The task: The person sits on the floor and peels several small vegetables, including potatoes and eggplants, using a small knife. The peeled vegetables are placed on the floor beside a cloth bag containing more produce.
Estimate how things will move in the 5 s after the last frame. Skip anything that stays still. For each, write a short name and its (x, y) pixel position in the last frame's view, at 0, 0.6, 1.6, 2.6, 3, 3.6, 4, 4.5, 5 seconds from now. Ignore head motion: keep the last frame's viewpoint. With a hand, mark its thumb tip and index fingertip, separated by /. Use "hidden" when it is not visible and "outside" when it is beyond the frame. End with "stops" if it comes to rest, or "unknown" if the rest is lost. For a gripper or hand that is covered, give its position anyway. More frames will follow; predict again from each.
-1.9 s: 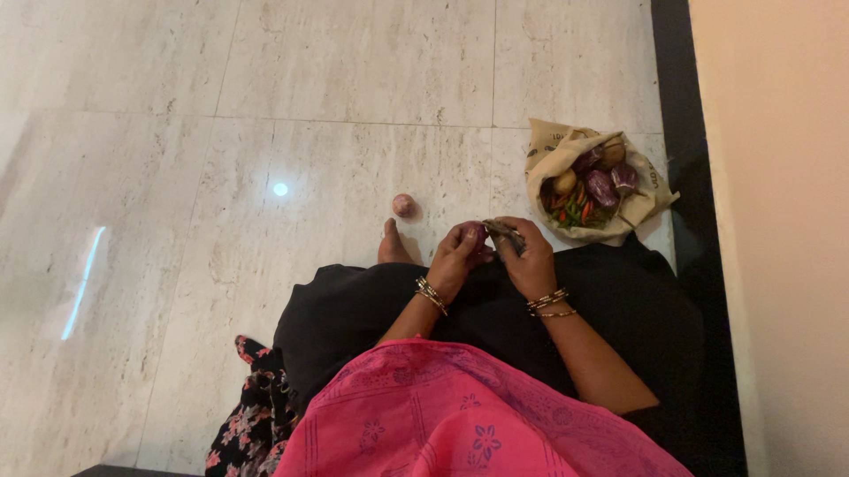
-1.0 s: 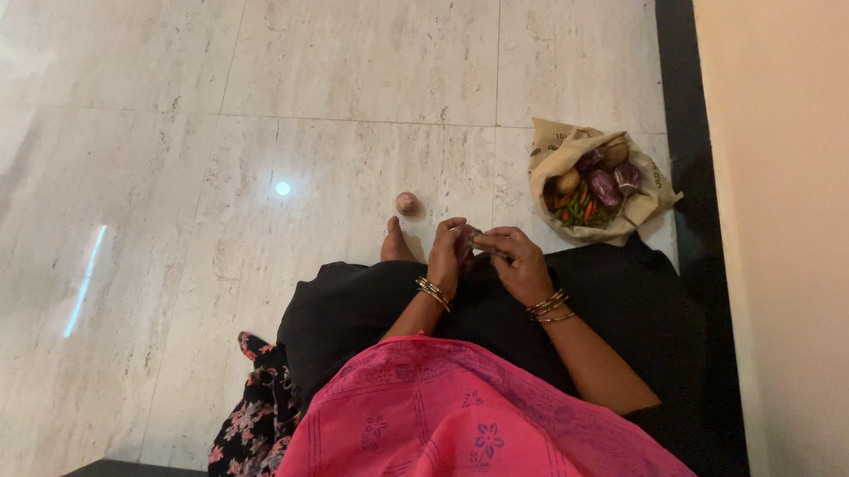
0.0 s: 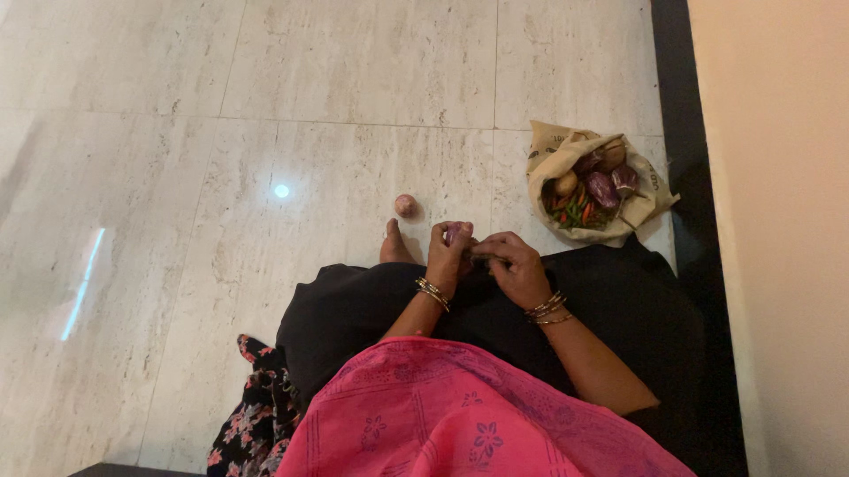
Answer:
small dark knife-like scraper: (487, 253) (483, 250) (496, 239) (502, 235) (488, 247) (493, 243) (479, 267) (497, 240) (489, 256)
left hand: (466, 226)/(459, 226) (449, 223)/(465, 219) (456, 223)/(471, 223) (478, 229)/(487, 227) (458, 224)/(466, 212) (466, 232)/(472, 227) (452, 222)/(455, 222) (454, 225)/(473, 242) (465, 227)/(466, 228)
right hand: (494, 258)/(477, 245) (491, 256)/(472, 243) (499, 245)/(488, 232) (499, 239)/(490, 223) (494, 256)/(478, 240) (495, 249)/(480, 226) (483, 270)/(465, 260) (492, 247)/(489, 229) (491, 259)/(480, 248)

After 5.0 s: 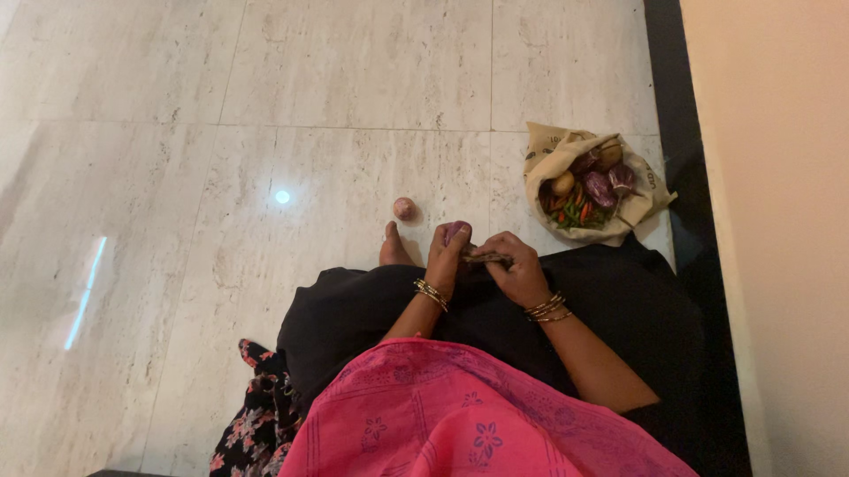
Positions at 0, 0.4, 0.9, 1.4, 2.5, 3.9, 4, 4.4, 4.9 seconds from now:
small purple eggplant: (458, 237) (470, 243) (464, 236) (468, 251) (467, 237) (468, 254) (470, 255) (455, 242) (465, 255)
small dark knife-like scraper: (487, 257) (495, 241) (480, 259) (492, 246) (489, 250) (498, 241) (494, 245) (480, 259) (485, 248)
left hand: (463, 228)/(464, 229) (457, 226)/(472, 240) (448, 226)/(464, 221) (468, 237)/(471, 229) (457, 223)/(472, 223) (468, 233)/(474, 240) (469, 236)/(475, 245) (450, 225)/(457, 223) (455, 231)/(465, 228)
right hand: (489, 260)/(478, 249) (492, 246)/(484, 227) (489, 263)/(474, 255) (491, 249)/(481, 230) (491, 257)/(476, 238) (499, 247)/(488, 230) (493, 249)/(483, 230) (488, 262)/(473, 247) (490, 258)/(475, 236)

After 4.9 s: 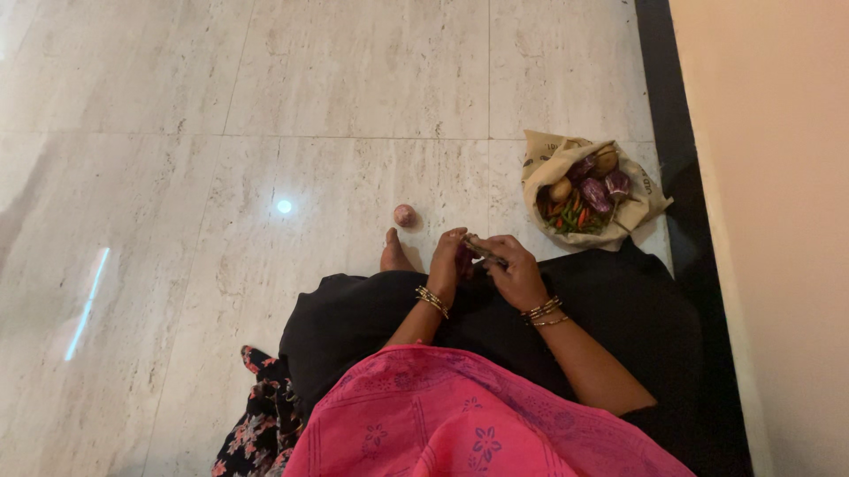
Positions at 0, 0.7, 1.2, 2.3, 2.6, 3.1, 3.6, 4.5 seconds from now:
small purple eggplant: (464, 258) (468, 253) (464, 243) (464, 251) (468, 250) (466, 248) (463, 245) (454, 239)
left hand: (454, 235)/(465, 232) (470, 237)/(478, 242) (462, 230)/(470, 228) (461, 231)/(465, 229) (458, 231)/(468, 231) (460, 230)/(466, 228) (470, 241)/(468, 232) (470, 239)/(453, 230)

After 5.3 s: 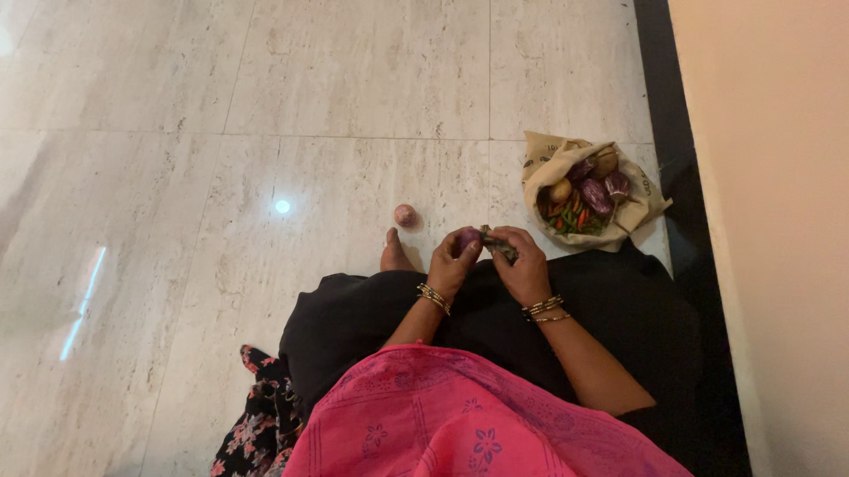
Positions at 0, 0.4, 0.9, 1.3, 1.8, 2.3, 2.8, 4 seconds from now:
small dark knife-like scraper: (499, 244) (492, 250) (492, 255) (502, 239) (487, 259) (492, 248) (499, 245) (486, 254)
right hand: (495, 250)/(492, 232) (489, 256)/(485, 239) (487, 261)/(483, 240) (499, 245)/(499, 221) (487, 262)/(477, 244) (494, 256)/(485, 234) (493, 250)/(490, 234) (483, 259)/(474, 239)

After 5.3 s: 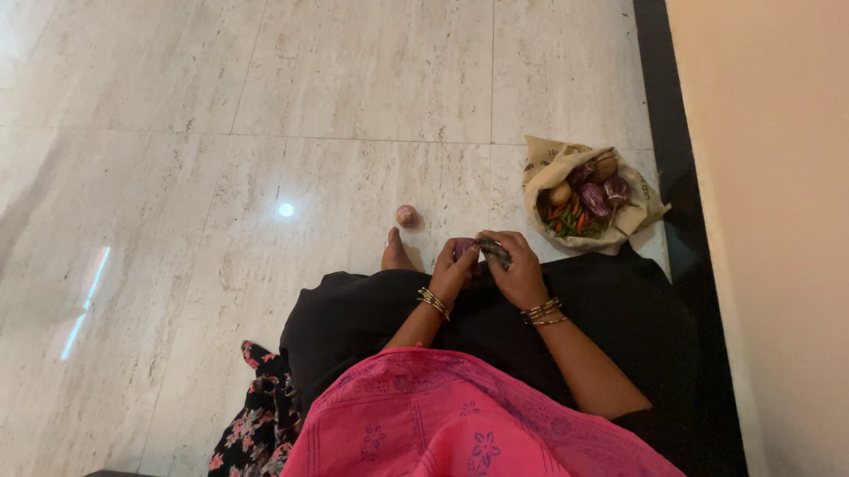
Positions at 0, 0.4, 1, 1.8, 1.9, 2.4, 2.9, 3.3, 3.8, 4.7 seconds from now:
left hand: (475, 247)/(473, 246) (458, 239)/(458, 234) (468, 247)/(466, 247) (469, 242)/(473, 245) (470, 245)/(466, 243) (468, 244)/(473, 255) (459, 240)/(463, 241) (469, 240)/(469, 241) (457, 238)/(465, 249) (456, 236)/(464, 236)
right hand: (491, 256)/(484, 233) (483, 267)/(471, 248) (486, 262)/(478, 238) (488, 261)/(479, 235) (485, 265)/(476, 236) (490, 259)/(480, 234) (482, 268)/(472, 250) (486, 263)/(479, 235) (492, 260)/(481, 240) (484, 269)/(470, 247)

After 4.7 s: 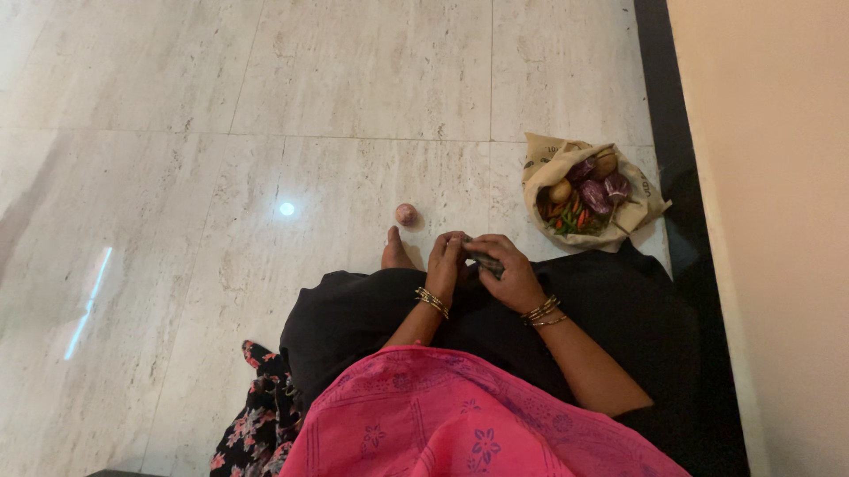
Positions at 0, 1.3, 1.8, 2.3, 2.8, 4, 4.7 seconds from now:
small dark knife-like scraper: (486, 261) (493, 251) (490, 246) (499, 237) (486, 248) stops
right hand: (483, 269)/(469, 247) (492, 256)/(483, 241) (487, 251)/(480, 231) (494, 244)/(499, 229) (484, 261)/(476, 244) (489, 255)/(483, 241) (492, 255)/(478, 239)

